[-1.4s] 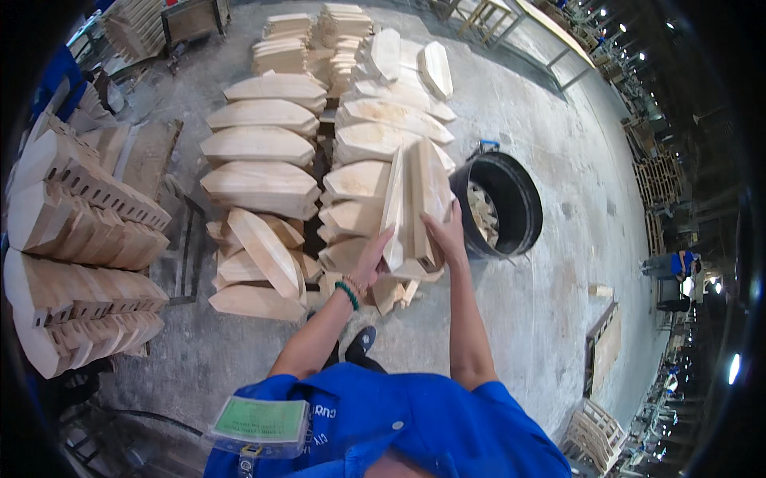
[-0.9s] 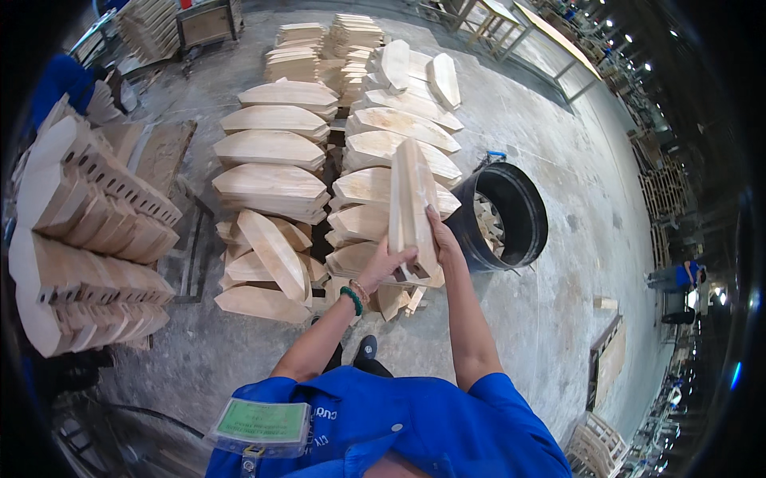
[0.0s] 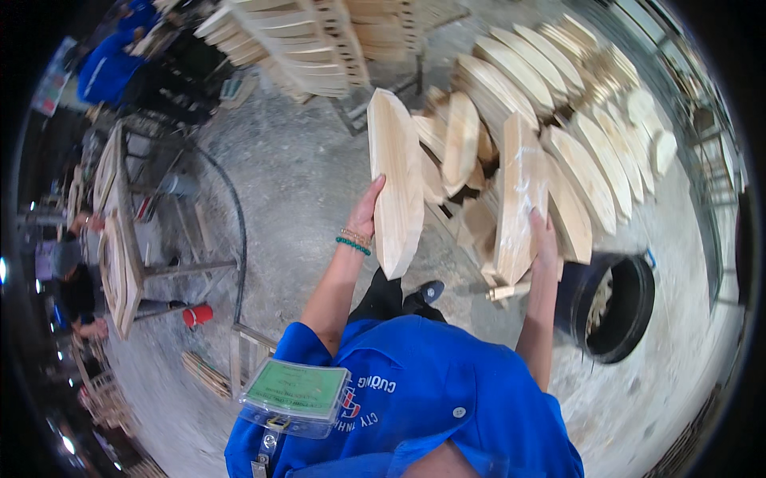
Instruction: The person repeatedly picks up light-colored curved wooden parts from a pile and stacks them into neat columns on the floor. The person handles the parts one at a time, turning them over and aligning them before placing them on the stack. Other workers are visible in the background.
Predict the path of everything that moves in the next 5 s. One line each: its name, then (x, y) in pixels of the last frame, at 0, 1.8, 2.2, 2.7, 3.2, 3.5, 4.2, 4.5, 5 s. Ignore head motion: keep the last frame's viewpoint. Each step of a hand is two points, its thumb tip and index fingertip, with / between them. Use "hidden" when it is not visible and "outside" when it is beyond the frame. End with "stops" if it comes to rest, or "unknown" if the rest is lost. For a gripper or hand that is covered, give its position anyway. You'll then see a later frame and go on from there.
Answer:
light curved wooden part: (522, 197) (149, 117) (134, 74) (196, 23) (199, 15) (199, 15) hidden hidden hidden
light curved wooden part: (396, 182) (149, 220) (137, 179) (152, 128) (176, 61) (181, 19) (216, 8) (198, 5) (183, 16)
left hand: (381, 176)/(399, 176) (151, 229)/(163, 222) (136, 191)/(150, 188) (150, 141)/(161, 142) (178, 73)/(187, 73) (196, 25)/(205, 23) (239, 7)/(255, 6) outside (190, 87)/(190, 100)
right hand: (532, 209)/(531, 204) (155, 118)/(166, 110) (154, 62)/(157, 64) (231, 8)/(236, 11) (259, 20)/(268, 19) (197, 21)/(217, 9) (247, 9)/(264, 7) (219, 18)/(242, 14) (250, 198)/(260, 199)

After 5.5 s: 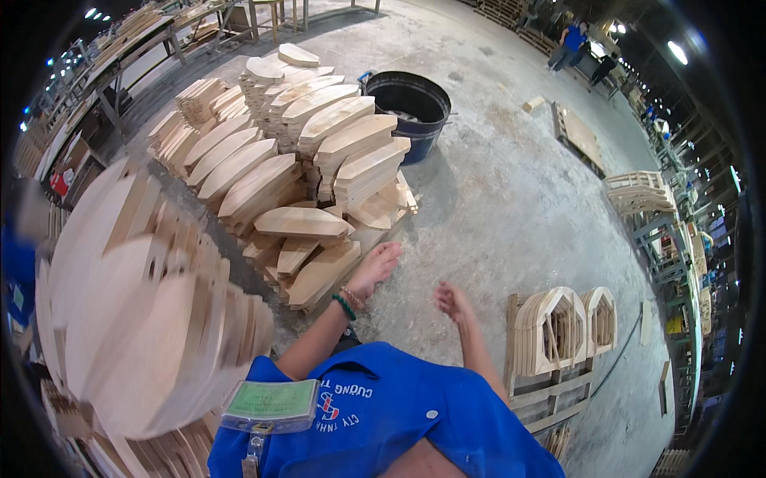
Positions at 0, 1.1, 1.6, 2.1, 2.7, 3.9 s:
light curved wooden part: (372, 161) (373, 147) (386, 124) (340, 66) (314, 90) (310, 79)
light curved wooden part: hidden hidden hidden (343, 71) (327, 97) (336, 84)
light curved wooden part: hidden hidden hidden (352, 59) (337, 80) (347, 68)
left hand: (394, 247)/(397, 247) (367, 164)/(371, 173) (389, 154)/(389, 165) (338, 70)/(321, 89) (324, 101)/(304, 104) (314, 93)/(296, 91)
right hand: (444, 281)/(437, 281) (392, 144)/(393, 161) (403, 138)/(384, 151) (356, 72)/(353, 58) (340, 85)/(344, 80) (348, 78)/(352, 72)

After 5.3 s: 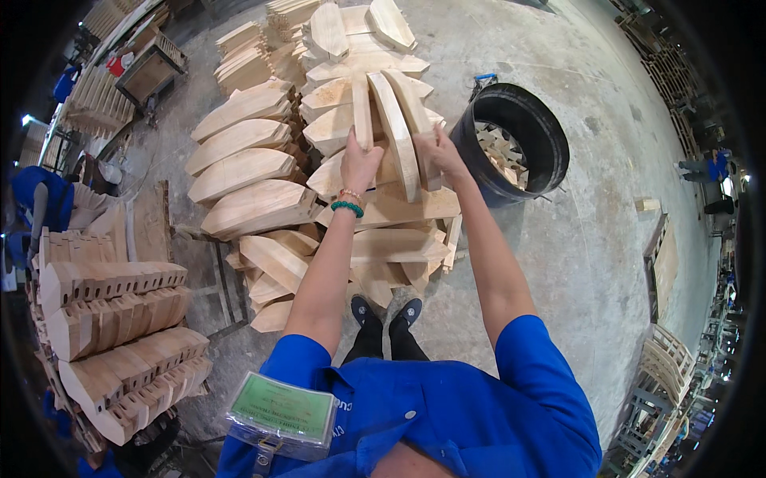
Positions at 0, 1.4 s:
light curved wooden part: (363, 119) (356, 139)
light curved wooden part: (394, 134) (378, 137)
left hand: (368, 147)/(349, 130) (315, 142)/(298, 113)
right hand: (408, 137)/(417, 123) (423, 133)/(436, 108)

